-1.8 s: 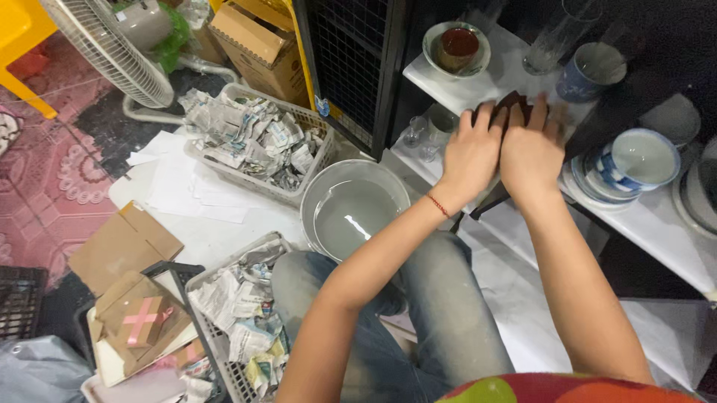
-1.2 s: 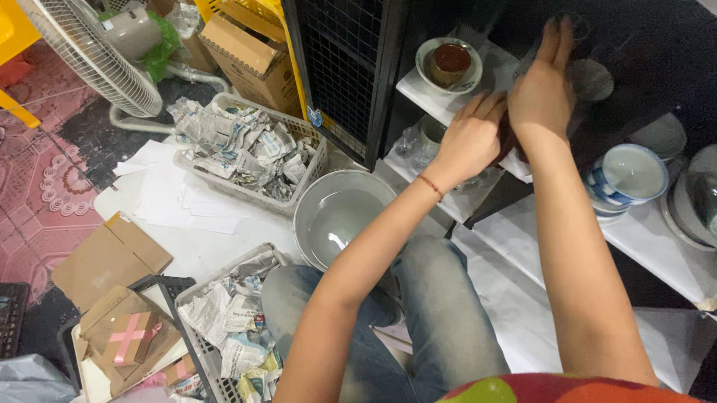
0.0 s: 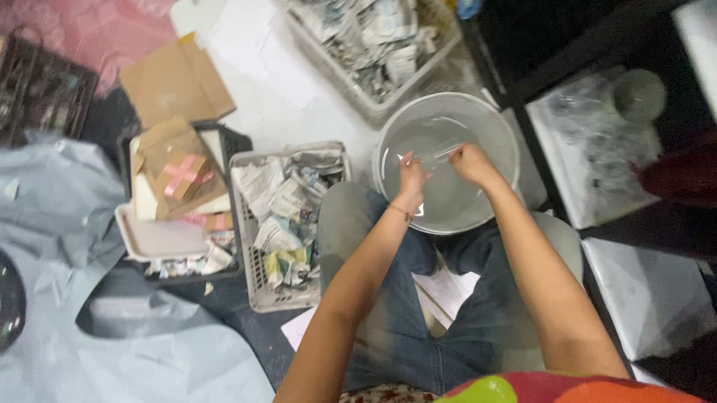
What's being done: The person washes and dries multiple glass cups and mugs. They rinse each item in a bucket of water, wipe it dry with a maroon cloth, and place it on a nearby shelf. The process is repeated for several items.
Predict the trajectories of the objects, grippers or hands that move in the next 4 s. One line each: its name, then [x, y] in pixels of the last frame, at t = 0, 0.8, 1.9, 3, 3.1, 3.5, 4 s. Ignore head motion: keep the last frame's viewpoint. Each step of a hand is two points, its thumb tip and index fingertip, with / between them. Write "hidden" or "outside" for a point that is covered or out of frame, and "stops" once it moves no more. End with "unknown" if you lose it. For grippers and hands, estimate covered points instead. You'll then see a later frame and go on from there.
clear drinking glass: [437, 160] [413, 177] [420, 174] [433, 169] [435, 167] [432, 166] [418, 164]
left hand: [418, 155]/[413, 149] [413, 151]/[414, 157] [410, 157]/[417, 167] [428, 167]/[424, 166] [434, 165]/[425, 161] [425, 142]/[430, 146] [406, 145]/[413, 151]
right hand: [450, 152]/[453, 156] [423, 188]/[410, 179] [426, 178]/[432, 167] [443, 179]/[444, 180] [444, 178]/[446, 179] [436, 170]/[440, 180] [435, 154]/[421, 158]

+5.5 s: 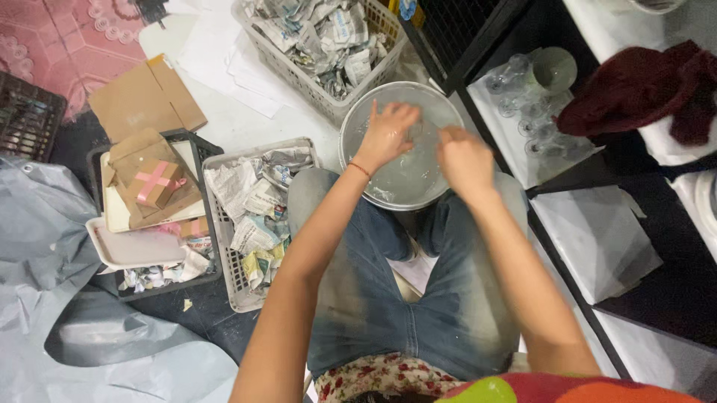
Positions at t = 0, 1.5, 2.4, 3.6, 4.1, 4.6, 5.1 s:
maroon cloth: [639, 92] [384, 146] [439, 91] [381, 142] [384, 129] [382, 132] [403, 132]
clear drinking glass: [412, 132] [377, 125] [373, 131] [382, 120] [378, 129] [387, 121] [417, 111]
left hand: [409, 148]/[420, 116] [366, 111]/[390, 103] [356, 113]/[375, 112] [380, 117]/[386, 94] [371, 119]/[377, 111] [361, 119]/[377, 100] [385, 130]/[396, 135]
right hand: [444, 148]/[443, 138] [376, 154]/[395, 117] [435, 95]/[451, 78] [382, 120]/[397, 89] [366, 140]/[377, 97] [391, 121]/[389, 110] [416, 99]/[415, 91]

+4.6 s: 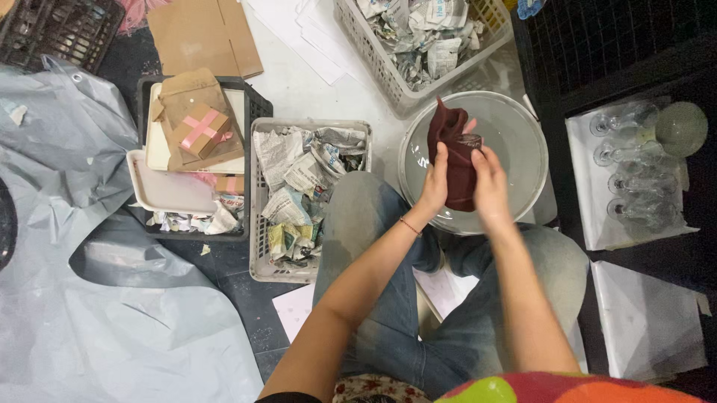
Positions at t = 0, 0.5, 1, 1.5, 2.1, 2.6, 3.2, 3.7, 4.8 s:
maroon cloth: [454, 157] [475, 159] [469, 150] [474, 164] [486, 159] [483, 161] [490, 180] [482, 185] [486, 205]
clear drinking glass: [467, 151] [503, 147] [514, 159] [524, 156] [531, 152] [496, 161] [501, 181] [493, 185] [508, 211]
left hand: [442, 145]/[462, 124] [457, 152]/[464, 157] [463, 150]/[463, 136] [467, 160]/[474, 148] [461, 176]/[475, 148] [460, 168]/[458, 154] [462, 182]/[478, 165] [468, 182]/[475, 170] [465, 189]/[478, 187]
right hand: [472, 153]/[471, 138] [515, 144]/[514, 131] [557, 150]/[516, 145] [555, 148]/[534, 139] [568, 142]/[531, 131] [517, 158]/[523, 147] [530, 170]/[526, 175] [502, 184]/[522, 171] [529, 220]/[541, 225]

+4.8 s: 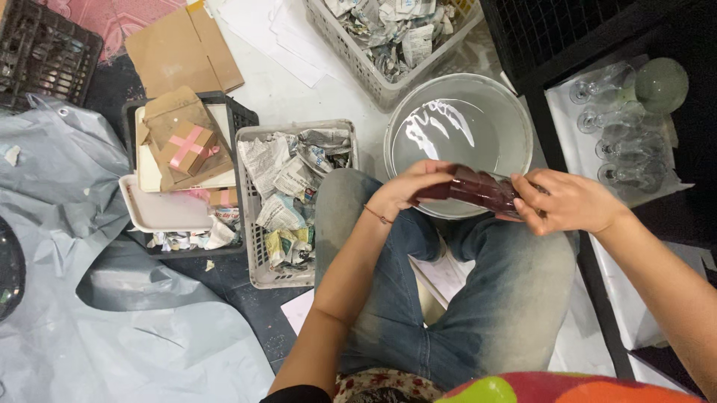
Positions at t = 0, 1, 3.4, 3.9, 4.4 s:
maroon cloth: [470, 189] [471, 230] [584, 342] [584, 351] [602, 364]
clear drinking glass: [493, 193] [535, 222] hidden hidden hidden
left hand: [450, 176]/[464, 173] [480, 205]/[504, 187] [658, 380]/[694, 365] [655, 376]/[693, 364] [663, 392]/[712, 381]
right hand: [513, 199]/[521, 202] [584, 212]/[561, 211] [709, 401]/outside unknown

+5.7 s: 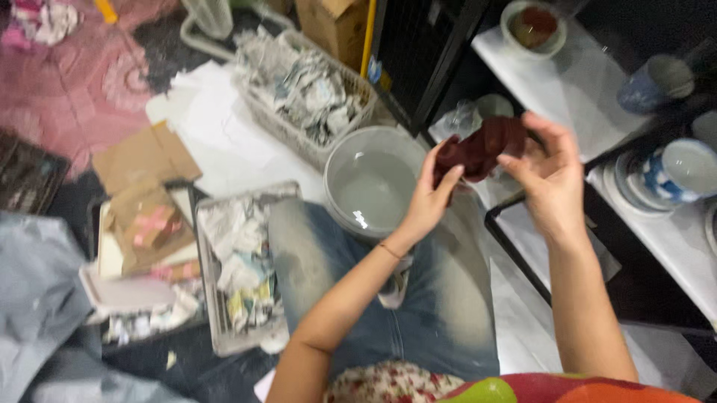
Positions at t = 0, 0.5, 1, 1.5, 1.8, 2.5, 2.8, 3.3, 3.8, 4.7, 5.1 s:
maroon cloth: [479, 149] [540, 107] [535, 129] [535, 129] [535, 129] [535, 129] hidden hidden hidden hidden hidden
tall clear drinking glass: hidden outside outside outside outside [358, 158] [359, 178] [357, 178] [354, 180] [354, 167] [353, 173]
left hand: [460, 166]/[453, 137] [543, 107]/[544, 66] [515, 72]/[500, 46] [551, 72]/[554, 49] [537, 102]/[531, 38] [366, 197]/[360, 175] [362, 212]/[356, 199] [380, 210]/[372, 196] [357, 195]/[369, 201] [364, 185]/[373, 191] [362, 194]/[372, 197]
right hand: [508, 159]/[530, 128] [556, 58]/[567, 27] [561, 3]/outside [581, 45]/[585, 39] [565, 108]/[571, 109] [379, 174]/[380, 180] [380, 188]/[381, 195] [377, 198]/[367, 199] [371, 193]/[358, 189] [359, 183]/[355, 182] [359, 182]/[356, 192]

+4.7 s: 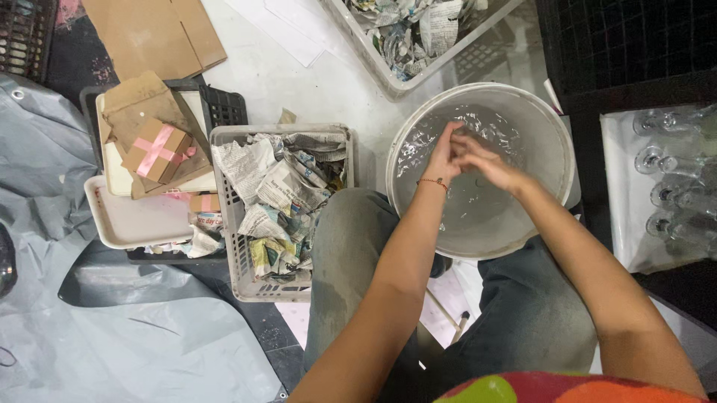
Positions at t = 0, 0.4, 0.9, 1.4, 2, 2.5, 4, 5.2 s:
tall clear drinking glass: [465, 151] [457, 150] [460, 151] [463, 149] [438, 146] [449, 138] [533, 151] [510, 190]
left hand: [458, 122]/[465, 131] [449, 128]/[461, 135] [451, 121]/[459, 129] [454, 127]/[462, 132] [429, 133]/[435, 134] [463, 131]/[459, 122] [466, 140]/[473, 124] [531, 202]/[510, 166]
right hand: [458, 157]/[450, 134] [458, 146]/[445, 144] [452, 147]/[449, 140] [491, 120]/[452, 131] [478, 133]/[475, 156] [500, 143]/[489, 154] [523, 188]/[574, 140] outside

